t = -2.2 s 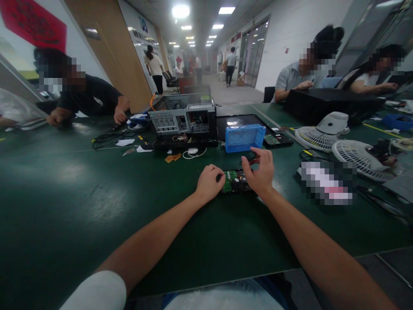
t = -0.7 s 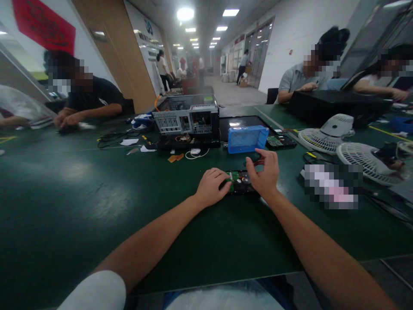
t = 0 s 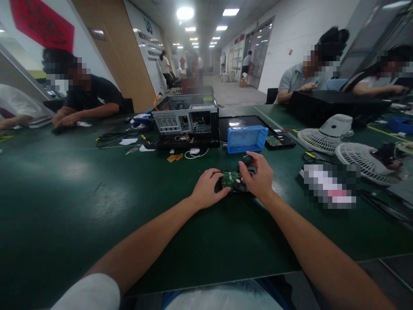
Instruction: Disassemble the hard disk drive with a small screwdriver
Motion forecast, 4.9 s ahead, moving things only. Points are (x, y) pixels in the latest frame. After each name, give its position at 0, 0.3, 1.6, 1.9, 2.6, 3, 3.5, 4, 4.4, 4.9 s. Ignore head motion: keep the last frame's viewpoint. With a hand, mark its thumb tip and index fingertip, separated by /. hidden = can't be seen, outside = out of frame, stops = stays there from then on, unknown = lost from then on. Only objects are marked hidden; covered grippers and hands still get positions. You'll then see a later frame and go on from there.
left hand: (228, 188)/(225, 175) (229, 190)/(226, 176) (229, 191)/(227, 176) (230, 191)/(227, 176) (229, 191)/(227, 176) (229, 190)/(227, 177) (230, 190)/(227, 175) (229, 191)/(226, 178) (231, 193)/(227, 184) (229, 194)/(228, 185)

